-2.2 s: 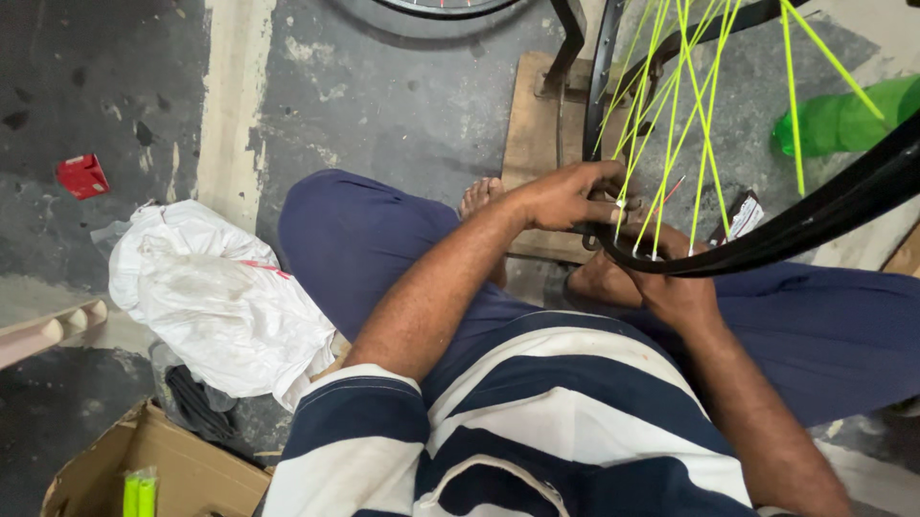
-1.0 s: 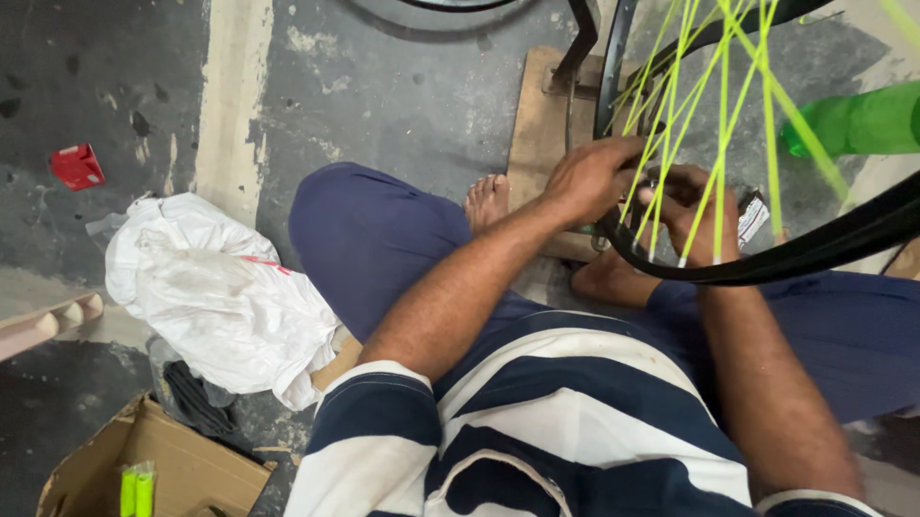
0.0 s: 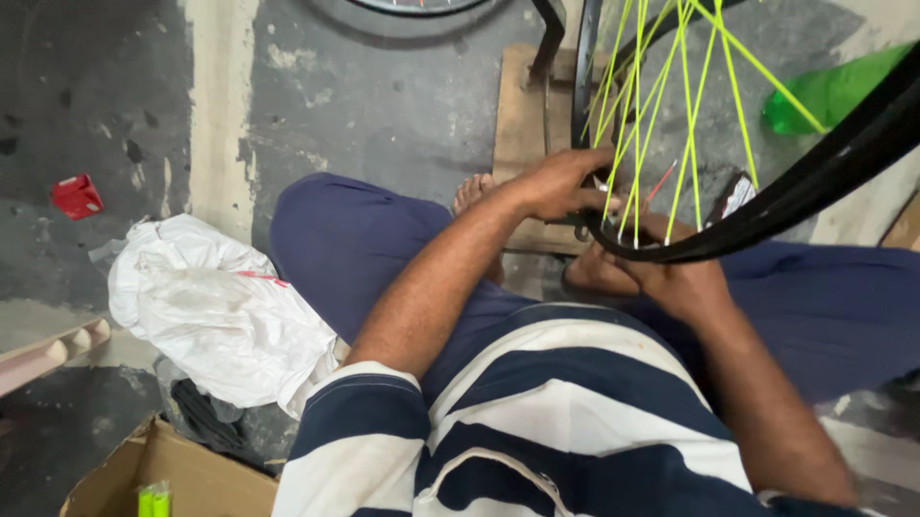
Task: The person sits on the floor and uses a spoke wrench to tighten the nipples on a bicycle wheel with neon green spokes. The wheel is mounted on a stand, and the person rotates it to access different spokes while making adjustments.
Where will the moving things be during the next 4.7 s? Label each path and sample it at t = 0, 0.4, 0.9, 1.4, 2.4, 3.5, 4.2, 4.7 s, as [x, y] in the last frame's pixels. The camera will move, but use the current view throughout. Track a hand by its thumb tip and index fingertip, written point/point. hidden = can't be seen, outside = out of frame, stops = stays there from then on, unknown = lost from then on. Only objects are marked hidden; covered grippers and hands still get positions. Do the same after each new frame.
black bicycle wheel with neon green spokes: [697, 101] [703, 73] [723, 7] [703, 37] [681, 86] [672, 110] [664, 117] [666, 120]
small round metal spoke wrench: [608, 198] [615, 199] [609, 210] [610, 206] [600, 195] hidden [589, 196] hidden
left hand: [618, 207]/[621, 169] [619, 219]/[633, 186] [610, 151]/[601, 109] [612, 165]/[598, 107] [620, 156]/[610, 102] [624, 167]/[609, 109] [623, 169]/[608, 110] [623, 176]/[604, 117]
right hand: [616, 256]/[622, 229] [648, 207]/[652, 185] [607, 213]/[598, 182] [613, 209]/[607, 169] [584, 210]/[612, 189] [604, 178]/[598, 166] [600, 204]/[591, 183] [580, 204]/[585, 199]

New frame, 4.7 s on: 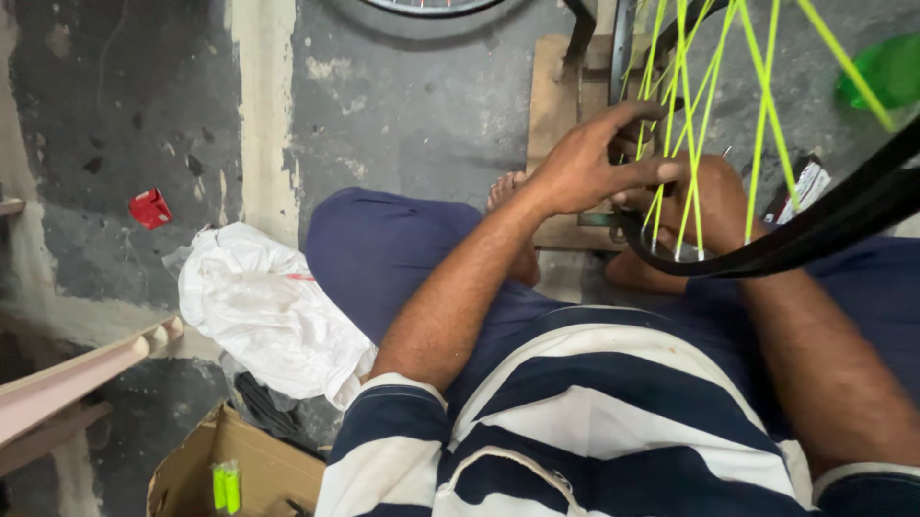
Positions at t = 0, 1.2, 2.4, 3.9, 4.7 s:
black bicycle wheel with neon green spokes: [726, 108] [795, 109] [725, 127] [736, 132] [740, 91]
small round metal spoke wrench: hidden hidden [660, 187] [656, 199] [663, 165]
left hand: [673, 175]/[654, 106] [719, 207]/[703, 181] [620, 265]/[623, 242] [628, 269]/[632, 244] [664, 117]/[633, 62]
right hand: [627, 202]/[635, 195] [645, 212]/[626, 181] [667, 193]/[656, 191] [665, 207]/[659, 201] [666, 177]/[668, 150]

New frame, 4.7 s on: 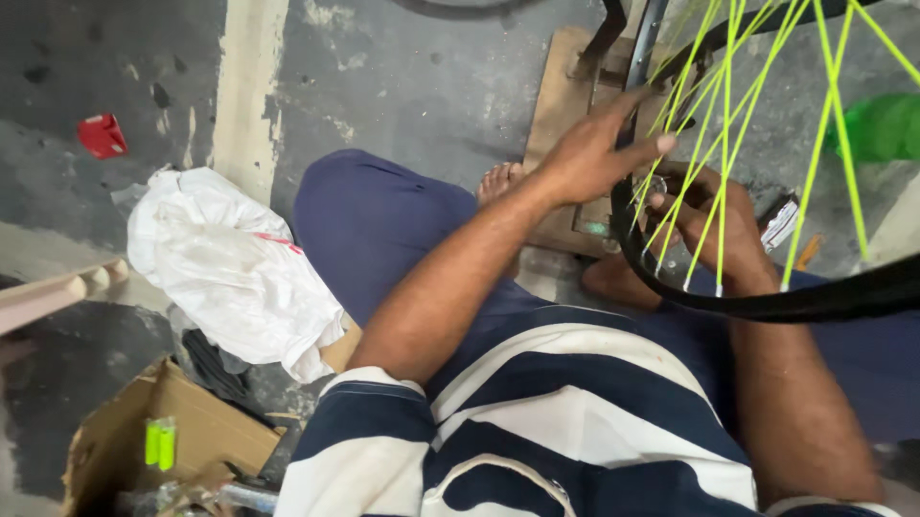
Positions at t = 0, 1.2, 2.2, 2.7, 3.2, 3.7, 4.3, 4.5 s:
black bicycle wheel with neon green spokes: [747, 129] [760, 120] [772, 121] [773, 114] [770, 103] [777, 93] [782, 105] [777, 110]
small round metal spoke wrench: [655, 188] [656, 224] [655, 200] [654, 196] [663, 207] [674, 225] [637, 187] [649, 200]
left hand: [672, 141]/[648, 79] [693, 176]/[677, 128] [675, 159]/[679, 130] [671, 165]/[674, 138] [672, 209]/[662, 163] [665, 215]/[677, 203] [646, 174]/[644, 159] [661, 190]/[657, 168]
right hand: [657, 200]/[662, 174] [683, 227]/[662, 184] [661, 211]/[665, 179] [653, 215]/[662, 187] [649, 247]/[666, 229] [668, 268]/[676, 253] [690, 275]/[684, 262] [684, 275]/[685, 260]

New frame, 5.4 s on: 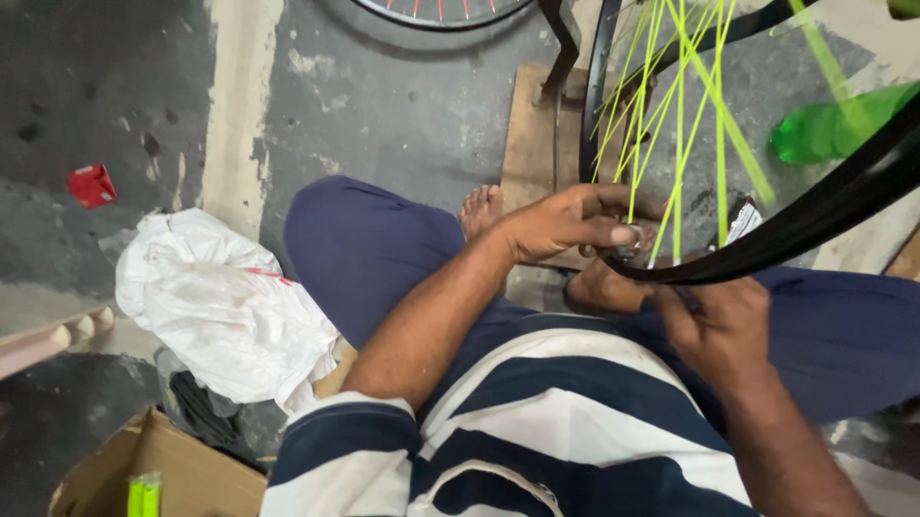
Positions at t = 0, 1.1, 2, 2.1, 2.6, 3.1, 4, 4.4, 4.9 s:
black bicycle wheel with neon green spokes: [712, 115] [710, 119] [700, 118] [702, 114] [714, 100] [777, 31] [781, 91] [709, 161] [713, 158]
small round metal spoke wrench: [628, 241] [640, 238] [622, 217] [624, 216] [633, 229] [651, 243] [627, 200] [660, 215] [651, 213]
left hand: [629, 237]/[658, 214] [637, 244]/[660, 227] [626, 236]/[628, 197] [620, 230]/[642, 206] [629, 237]/[643, 217] [631, 248]/[670, 227] [709, 286]/[698, 247] [598, 287]/[605, 257] [617, 306]/[622, 272]
right hand: [660, 279]/[660, 260] [642, 269]/[647, 253] [647, 262]/[656, 258] [655, 263]/[666, 254] [644, 267]/[652, 253] [667, 287]/[671, 267] [633, 199]/[641, 183] [667, 211]/[675, 198] [652, 212]/[653, 194]

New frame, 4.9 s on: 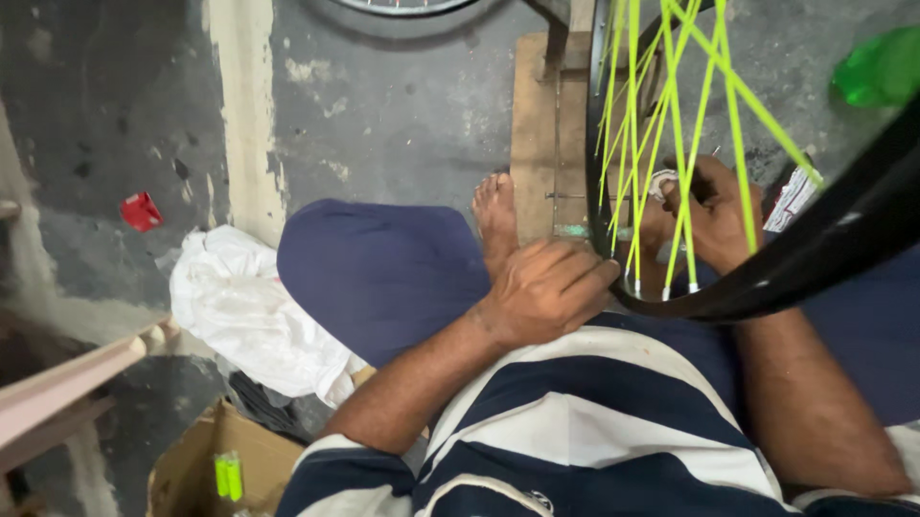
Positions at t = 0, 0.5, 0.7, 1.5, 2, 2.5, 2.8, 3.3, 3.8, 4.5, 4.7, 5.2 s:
black bicycle wheel with neon green spokes: [712, 129] [722, 104] [718, 104] [723, 95] [721, 95] [715, 97] [717, 96] [720, 97] [719, 103] [712, 102] [722, 91] [722, 91]
small round metal spoke wrench: [663, 185] [644, 202] [638, 200] [628, 200] [652, 192] [645, 202] [634, 214] [651, 214] [617, 191] [638, 200] [637, 197] [641, 189]
left hand: [610, 300]/[613, 265] [663, 163]/[629, 80] [665, 160]/[633, 78] [658, 162]/[629, 74] [658, 142]/[635, 73] [661, 147]/[645, 82] [660, 146]/[646, 85] [663, 152]/[648, 89] [663, 146]/[645, 78] [651, 139]/[640, 91] [640, 136]/[639, 100] [637, 150]/[639, 121]
right hand: [662, 185]/[665, 163] [656, 207]/[652, 180] [648, 208]/[645, 178] [621, 217]/[639, 194] [658, 198]/[651, 170] [648, 208]/[647, 175] [654, 218]/[638, 189] [661, 194]/[649, 188] [619, 209]/[639, 185] [630, 220]/[648, 193] [643, 195]/[639, 178] [641, 202]/[639, 163]

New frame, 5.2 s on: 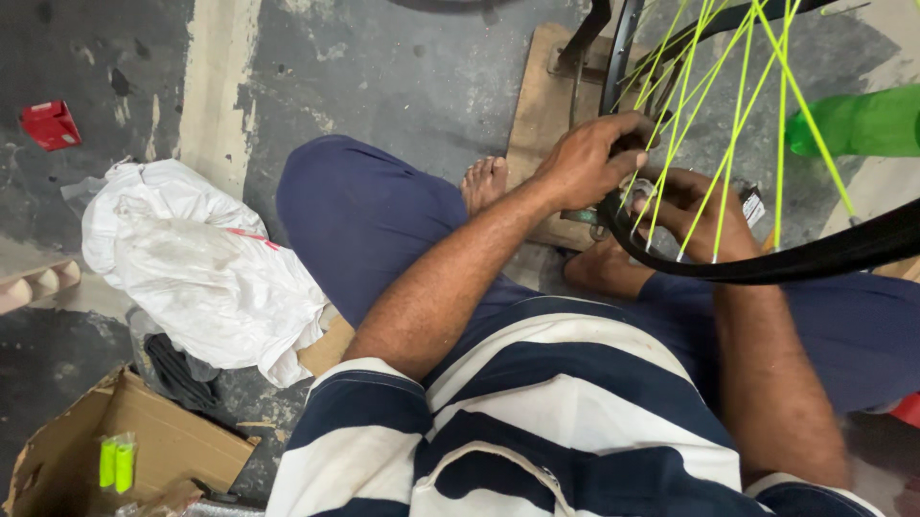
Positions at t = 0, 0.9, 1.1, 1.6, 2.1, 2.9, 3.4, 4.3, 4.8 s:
black bicycle wheel with neon green spokes: [726, 115] [744, 88] [750, 84] [754, 89] [737, 103] [773, 68] outside [746, 143] [740, 143]
small round metal spoke wrench: [640, 195] [629, 206] [632, 217] [654, 228] [636, 198] [639, 233] [662, 208] [700, 166] [679, 163]
left hand: [643, 158]/[646, 132] [643, 213]/[633, 170] [647, 225]/[639, 189] [651, 248]/[652, 210] [639, 214]/[639, 184] [652, 247]/[659, 194] [612, 217]/[610, 177] [623, 288]/[642, 253] [617, 289]/[632, 259]
right hand: [640, 207]/[640, 171] [624, 254]/[641, 241] [625, 251]/[645, 249] [648, 259]/[666, 254] [666, 259]/[695, 251] [655, 278]/[666, 259] [621, 210]/[617, 182] [686, 169]/[705, 143] [671, 180]/[683, 150]

